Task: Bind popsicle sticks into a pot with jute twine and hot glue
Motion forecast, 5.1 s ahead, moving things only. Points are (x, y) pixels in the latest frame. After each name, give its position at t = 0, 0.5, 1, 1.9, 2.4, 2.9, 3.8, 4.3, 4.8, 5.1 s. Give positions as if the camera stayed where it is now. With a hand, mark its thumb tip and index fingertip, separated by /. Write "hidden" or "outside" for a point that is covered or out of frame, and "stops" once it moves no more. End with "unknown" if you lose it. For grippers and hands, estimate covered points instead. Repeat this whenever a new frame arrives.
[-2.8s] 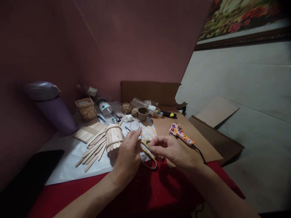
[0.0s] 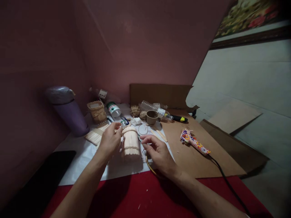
twine-bound popsicle stick pot: (131, 144) (138, 143) (143, 150) stops
small cut wooden stick piece: (140, 139) (146, 142) (147, 145) (151, 143) (151, 142) stops
left hand: (123, 127)/(123, 126) (148, 144)/(138, 129) (157, 155)/(136, 130) (153, 142)/(138, 127) (149, 139)/(136, 125) (148, 139)/(135, 125) (148, 139)/(137, 126) stops
right hand: (144, 144)/(143, 147) (148, 140)/(146, 142) (148, 144)/(150, 146) (152, 140)/(154, 143) (152, 139)/(155, 140) (149, 141)/(153, 141) (149, 140)/(153, 141) (149, 140)/(153, 142) (151, 140)/(154, 143) (153, 144)/(149, 143)

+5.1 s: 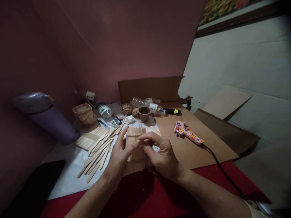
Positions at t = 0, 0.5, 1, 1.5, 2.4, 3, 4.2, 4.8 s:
small cut wooden stick piece: (138, 140) (139, 142) (143, 141) (143, 143) (141, 142) (140, 143) stops
right hand: (142, 143)/(138, 143) (145, 143)/(139, 143) (147, 139)/(148, 143) (147, 139)/(149, 144) (145, 138)/(146, 143) (144, 140)/(144, 143) (144, 141)/(141, 145) (145, 143)/(138, 144)

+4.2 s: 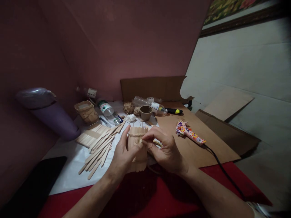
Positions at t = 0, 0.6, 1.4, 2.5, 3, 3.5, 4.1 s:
left hand: (142, 139)/(130, 124) (140, 138)/(132, 125) (139, 139)/(133, 125) (140, 139)/(129, 123) (140, 138)/(129, 123) (136, 137)/(130, 123) (140, 138)/(129, 123)

